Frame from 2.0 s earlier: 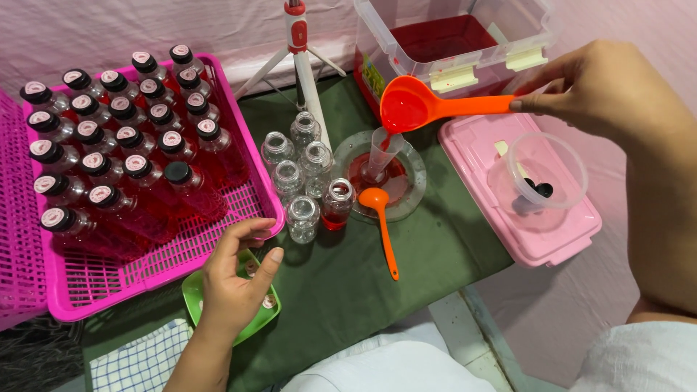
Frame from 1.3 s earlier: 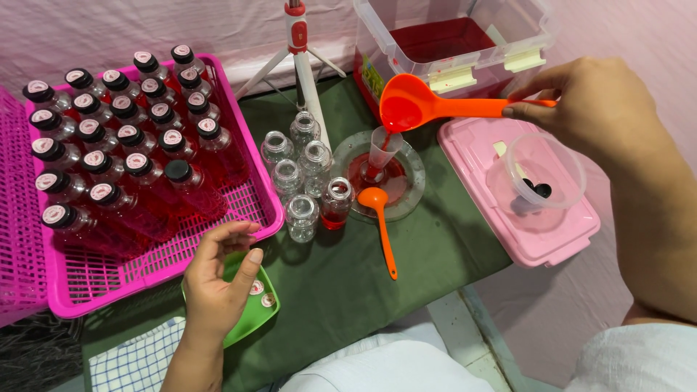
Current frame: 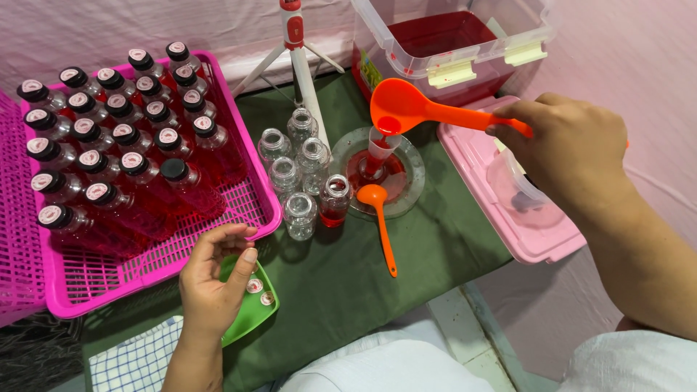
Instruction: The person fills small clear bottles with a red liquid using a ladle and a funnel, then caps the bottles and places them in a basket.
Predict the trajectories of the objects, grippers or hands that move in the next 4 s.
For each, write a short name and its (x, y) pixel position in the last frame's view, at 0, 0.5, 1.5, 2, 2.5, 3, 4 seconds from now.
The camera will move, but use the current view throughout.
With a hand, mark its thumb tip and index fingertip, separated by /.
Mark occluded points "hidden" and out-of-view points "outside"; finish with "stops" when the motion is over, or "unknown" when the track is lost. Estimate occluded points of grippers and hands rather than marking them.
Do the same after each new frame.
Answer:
large orange ladle: (457, 115) (457, 123) (450, 198) (393, 188) stops
clear plastic measuring cup: (379, 151) (379, 151) (379, 151) (379, 151) (380, 149) (364, 152) (360, 162)
right hand: (498, 122)/(502, 115) (492, 135)/(508, 131) (471, 229)/(478, 228) (441, 211)/(460, 198) (365, 164)/(375, 131) (356, 167)/(356, 130) (356, 171)/(344, 133)

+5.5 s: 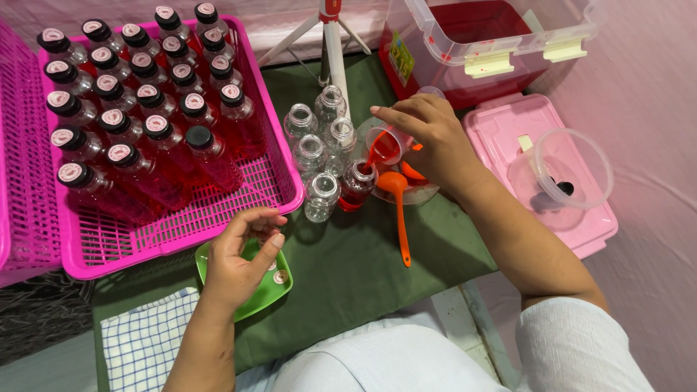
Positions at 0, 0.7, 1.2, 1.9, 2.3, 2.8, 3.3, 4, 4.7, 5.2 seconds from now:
clear plastic measuring cup: (392, 139) (393, 141) (392, 143) (398, 133) (403, 130) stops
black bottle cap: (550, 183) (550, 183) (550, 183) (550, 183) (534, 172) (510, 156) (479, 135) (362, 162) stops
left hand: (283, 236)/(277, 212) (284, 237)/(278, 213) (285, 238)/(278, 213) (282, 235)/(276, 211) (274, 241)/(271, 216) (289, 250)/(287, 222) (349, 207)/(341, 174) (357, 190)/(345, 159) (355, 190)/(345, 161) (357, 189)/(344, 166)
right hand: (392, 143)/(377, 112) (398, 143)/(377, 114) (398, 147)/(373, 117) (384, 150)/(405, 110) (561, 117)/(571, 92) (548, 177)/(536, 169) (467, 150)/(472, 119) (359, 179)/(355, 150) (354, 181)/(359, 154) (359, 184)/(346, 146)

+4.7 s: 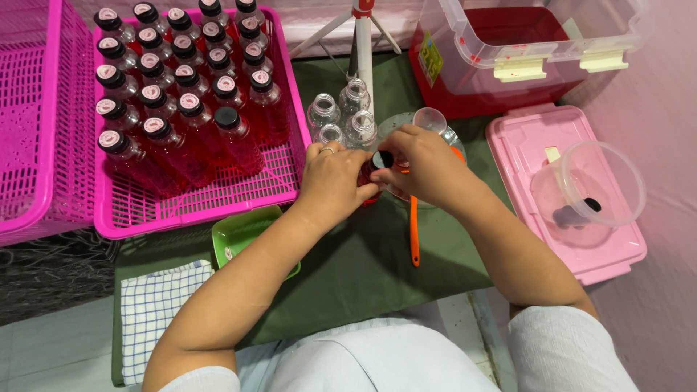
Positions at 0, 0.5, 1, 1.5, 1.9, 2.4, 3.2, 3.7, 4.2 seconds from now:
large orange ladle: (458, 157) (458, 157) (458, 157) (458, 157) hidden hidden (482, 203) (522, 185) (622, 15)
small clear bottle: (372, 180) (373, 179) (376, 172) (365, 110) (277, 141) (271, 146) (288, 137) stops
black bottle cap: (382, 160) (382, 162) (383, 155) (402, 64) (281, 110) (268, 117) (280, 113) stops
left hand: (376, 187)/(369, 159) (377, 186)/(367, 163) (379, 192)/(370, 152) (163, 214)/(150, 199) (169, 216)/(163, 210) (179, 215)/(170, 208) (185, 216)/(179, 212) (177, 223)/(173, 219) (189, 221)/(187, 217)
right hand: (375, 178)/(383, 152) (380, 181)/(371, 142) (369, 172)/(370, 143) (379, 90)/(382, 65) (286, 129)/(272, 117) (278, 142)/(258, 106) (487, 234)/(503, 214) (545, 232)/(538, 229) (656, 74)/(660, 41)

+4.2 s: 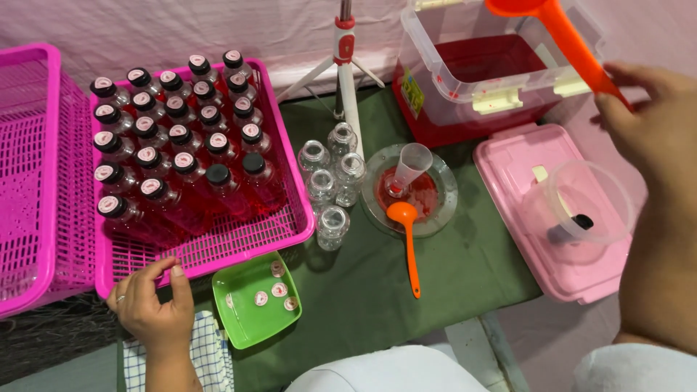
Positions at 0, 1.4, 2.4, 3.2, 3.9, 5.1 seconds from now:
large orange ladle: (568, 41) (533, 30) (549, 98) (534, 124) (533, 136) (483, 184)
right hand: (605, 94)/(605, 64) outside outside (689, 90)/(671, 84) (683, 114)/(672, 105) (530, 282)/(530, 268)

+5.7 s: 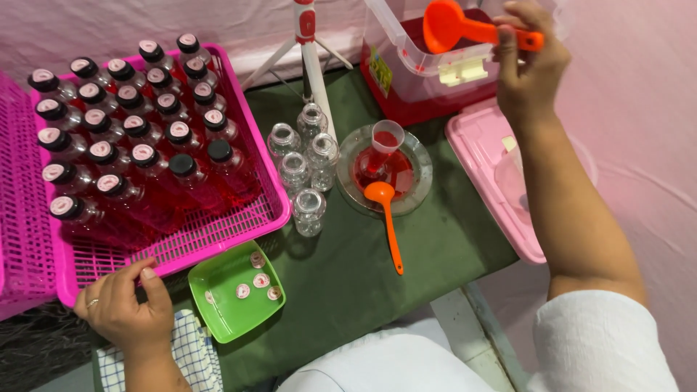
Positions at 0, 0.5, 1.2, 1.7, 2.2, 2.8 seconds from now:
large orange ladle: (479, 32) (482, 29) (498, 95) (468, 145) (464, 153) (483, 184)
left hand: (144, 268)/(154, 263) (145, 271)/(155, 265) (145, 269)/(150, 265) (224, 264)/(212, 242) (257, 247)/(247, 224) (254, 246)/(244, 225)
right hand: (508, 24)/(509, 11) outside (631, 86)/(631, 73) (556, 185)/(562, 172) (543, 217)/(552, 194) (555, 246)/(550, 237)

